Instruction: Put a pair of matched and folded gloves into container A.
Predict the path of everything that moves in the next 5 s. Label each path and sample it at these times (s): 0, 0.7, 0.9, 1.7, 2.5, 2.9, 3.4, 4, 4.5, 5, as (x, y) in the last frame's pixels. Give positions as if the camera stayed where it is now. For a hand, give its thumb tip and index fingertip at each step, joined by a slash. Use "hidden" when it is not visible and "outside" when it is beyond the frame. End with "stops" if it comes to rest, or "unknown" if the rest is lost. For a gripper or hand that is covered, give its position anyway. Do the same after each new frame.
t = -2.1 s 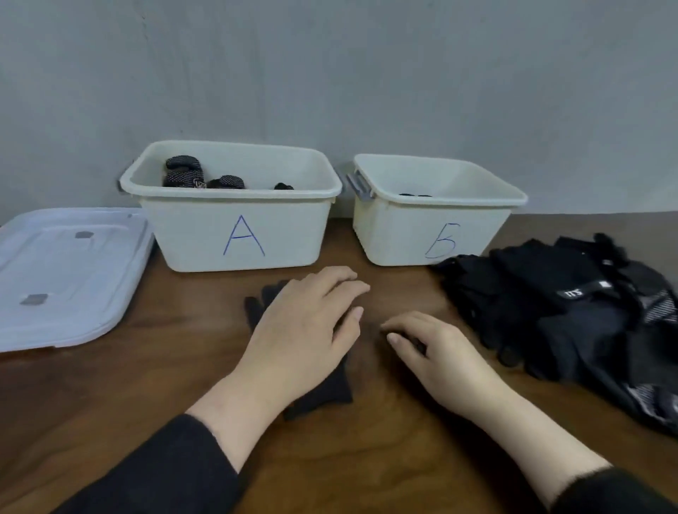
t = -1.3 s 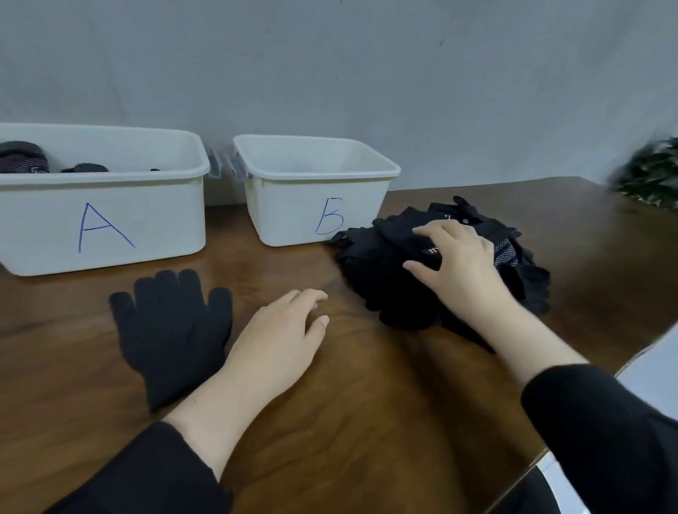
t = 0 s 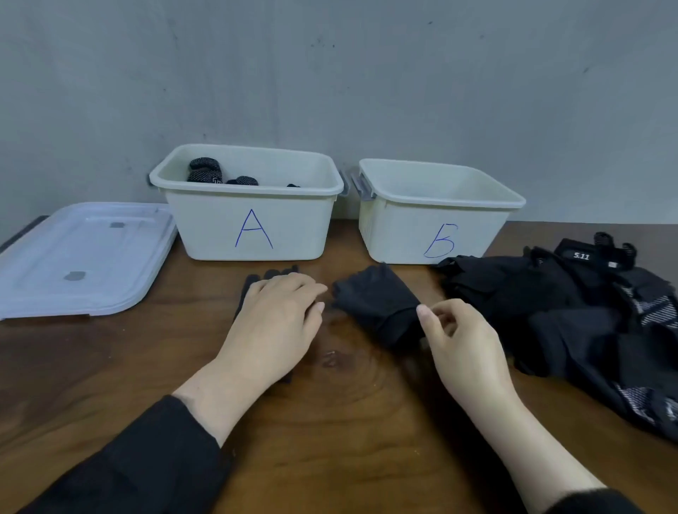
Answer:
black dotted-grip glove: hidden (668, 358) (668, 358) (671, 351) outside (506, 326) (392, 278) (306, 239) (265, 209) (265, 316)
black fingerless glove: (379, 304) (392, 305) (394, 305) (383, 306) stops
left hand: (317, 300)/(324, 285) (389, 339)/(387, 325) (395, 337)/(387, 343) (484, 344)/(481, 333) (507, 340)/(501, 293) (459, 328)/(466, 325) (266, 327)/(278, 307) (255, 304)/(259, 292) (202, 276)/(216, 271) (245, 300)/(246, 293)
right hand: (420, 308)/(423, 318) (412, 337)/(402, 334) (425, 328)/(415, 331) (613, 333)/(658, 337) outside (542, 252)/(542, 271) (418, 214)/(419, 209) (330, 183)/(337, 186) (294, 147)/(297, 153) (274, 372)/(273, 360)

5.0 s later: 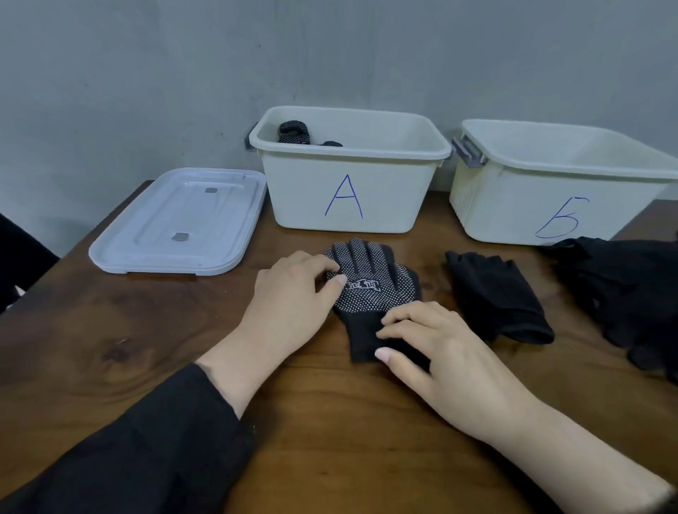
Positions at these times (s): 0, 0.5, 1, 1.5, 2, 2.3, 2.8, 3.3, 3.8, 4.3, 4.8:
black knit glove: hidden hidden hidden hidden hidden (380, 332) (377, 313) (373, 313) (374, 306) (376, 299) (366, 288)
left hand: (341, 272)/(339, 264) (343, 258)/(341, 236) (371, 257)/(378, 247) (375, 267)/(383, 245) (369, 334)/(376, 305) (390, 346)/(383, 310) (364, 310)/(372, 306) (358, 310)/(369, 279) (366, 320)/(365, 290) (355, 300)/(365, 297) (349, 280)/(346, 261)
right hand: (381, 352)/(373, 338) (392, 278)/(389, 268) (405, 284)/(399, 282) (401, 285)/(399, 285) (406, 359)/(389, 330) (399, 331)/(393, 328) (389, 318)/(382, 282) (399, 311)/(390, 304) (393, 317)/(380, 294) (395, 300)/(389, 302) (389, 285)/(383, 275)

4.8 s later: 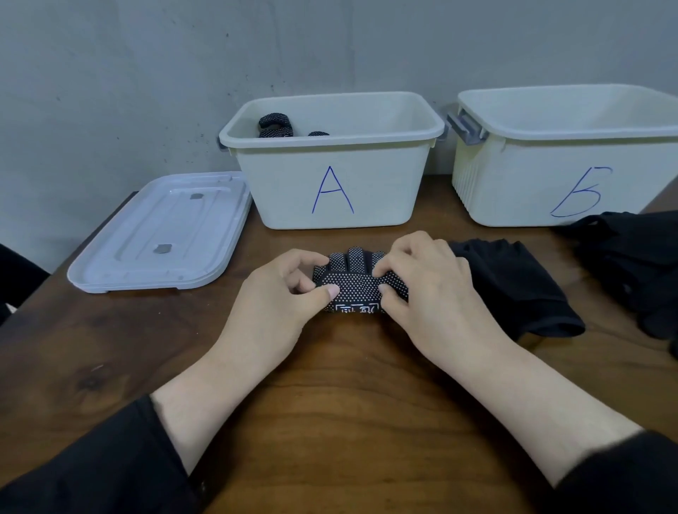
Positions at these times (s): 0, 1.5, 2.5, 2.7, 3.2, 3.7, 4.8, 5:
black knit glove: (357, 291) (364, 317) (371, 325) (374, 307) (403, 100) (348, 116) hidden hidden
black dotted-grip glove: (357, 284) (364, 315) (369, 323) (372, 305) (400, 98) (348, 114) (337, 130) (337, 130)
black fingerless glove: (517, 286) (517, 286) (517, 286) (517, 286) (517, 286) (517, 286) (504, 263) (506, 277)
left hand: (337, 284)/(332, 262) (344, 300)/(351, 290) (319, 275)/(328, 264) (282, 251)/(295, 236) (248, 198)/(250, 163) (259, 175)/(256, 133) (447, 269)/(457, 243) (486, 286)/(490, 251)
right hand: (384, 286)/(376, 275) (379, 295)/(368, 295) (343, 312)/(337, 291) (356, 300)/(349, 285) (395, 88)/(382, 95) (345, 107)/(347, 108) (511, 303)/(499, 268) (515, 311)/(503, 279)

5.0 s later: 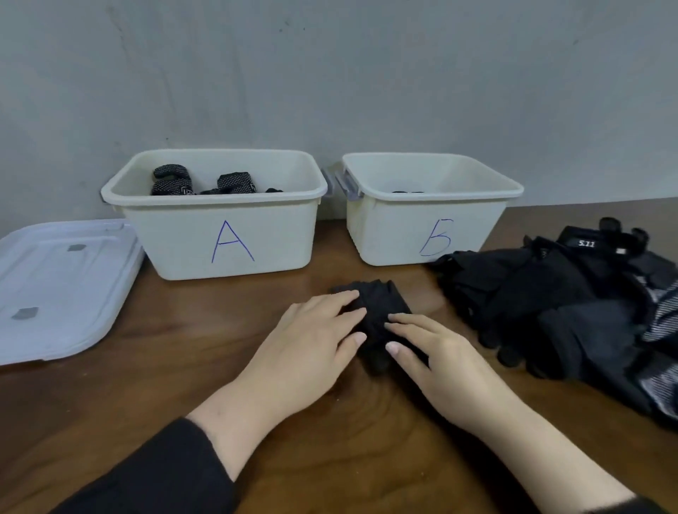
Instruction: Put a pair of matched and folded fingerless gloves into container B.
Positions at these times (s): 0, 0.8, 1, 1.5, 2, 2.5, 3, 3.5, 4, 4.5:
black fingerless glove: (378, 316) (353, 311) (362, 313) (234, 323) stops
black dotted-grip glove: hidden (647, 238) (647, 238) (647, 238) (674, 220) (674, 193) (441, 278) (380, 351) (401, 293) (369, 243)
left hand: (363, 325)/(368, 293) (394, 357)/(377, 336) (413, 344)/(391, 331) (480, 341)/(466, 324) (470, 336)/(461, 318) (417, 336)/(418, 316) (321, 336)/(314, 316) (327, 324)/(326, 307) (316, 315)/(318, 296) (304, 309)/(307, 293)
right hand: (389, 343)/(382, 315) (417, 323)/(403, 328) (459, 308)/(444, 311) (627, 238)/(651, 210) outside/(677, 175) outside (467, 184)/(448, 198) (363, 403)/(371, 372) (428, 264)/(422, 234) (417, 186)/(401, 192)

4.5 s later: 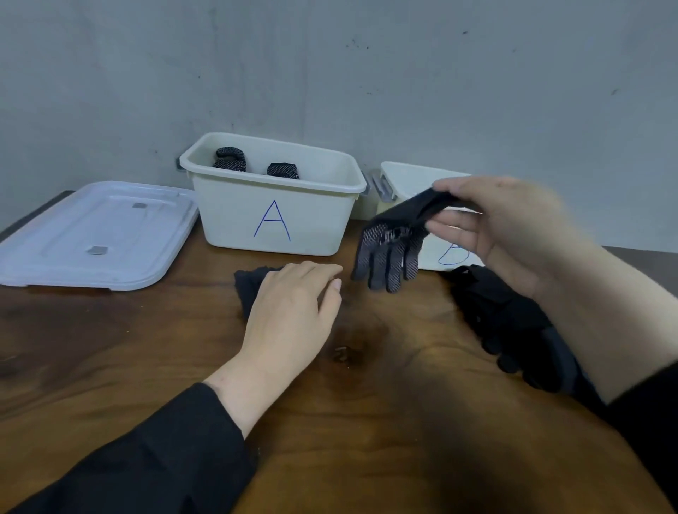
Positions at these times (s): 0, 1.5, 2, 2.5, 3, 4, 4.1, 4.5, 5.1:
black dotted-grip glove: (397, 235) (389, 325) (389, 325) (389, 325) (389, 325) (389, 325) (389, 325) (389, 325) hidden
black dotted-grip glove: outside outside outside (677, 378) (531, 355) (508, 293) (493, 291) (415, 256) (389, 321)
left hand: (334, 280)/(337, 269) (515, 409)/(512, 398) (534, 417)/(534, 394) (528, 388)/(526, 369) (479, 325)/(471, 306) (382, 306)/(375, 291) (349, 311)/(343, 293) (313, 308)/(313, 295) (375, 315)/(367, 289)
right hand: (448, 188)/(434, 192) (589, 372)/(583, 363) (664, 424)/(626, 392) outside (523, 305)/(534, 309) (515, 239)/(509, 246) (495, 229)/(493, 242) (427, 266)/(419, 262) (406, 342)/(404, 313)

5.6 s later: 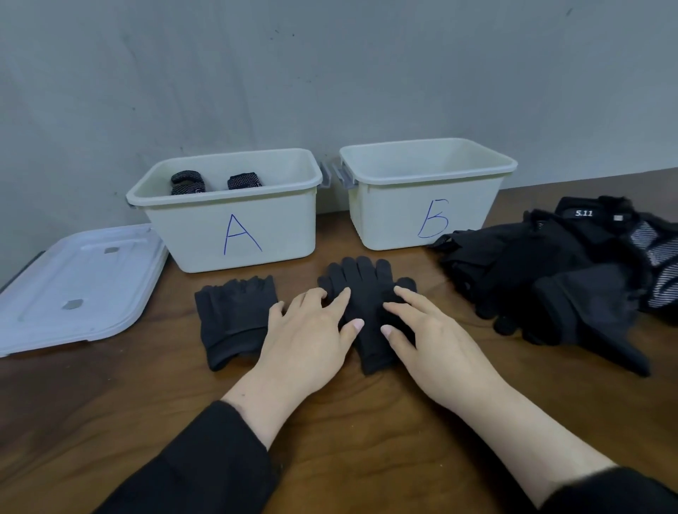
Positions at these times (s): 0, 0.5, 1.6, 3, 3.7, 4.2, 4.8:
black dotted-grip glove: (371, 309) (356, 309) (313, 314) (313, 314) (313, 314) (313, 314) (296, 312)
black fingerless glove: (583, 309) (583, 309) (583, 309) (442, 272) (407, 251) (438, 227) (404, 303)
left hand: (355, 314)/(344, 284) (352, 306)/(339, 287) (422, 318)/(417, 304) (391, 279)/(390, 245) (321, 278)/(321, 252) (322, 280)/(328, 261) (265, 341)/(251, 322)
right hand: (385, 326)/(384, 299) (380, 326)/(381, 301) (457, 297)/(453, 290) (457, 225)/(454, 232) (446, 224)/(437, 221) (451, 231)/(436, 213) (320, 364)/(310, 330)

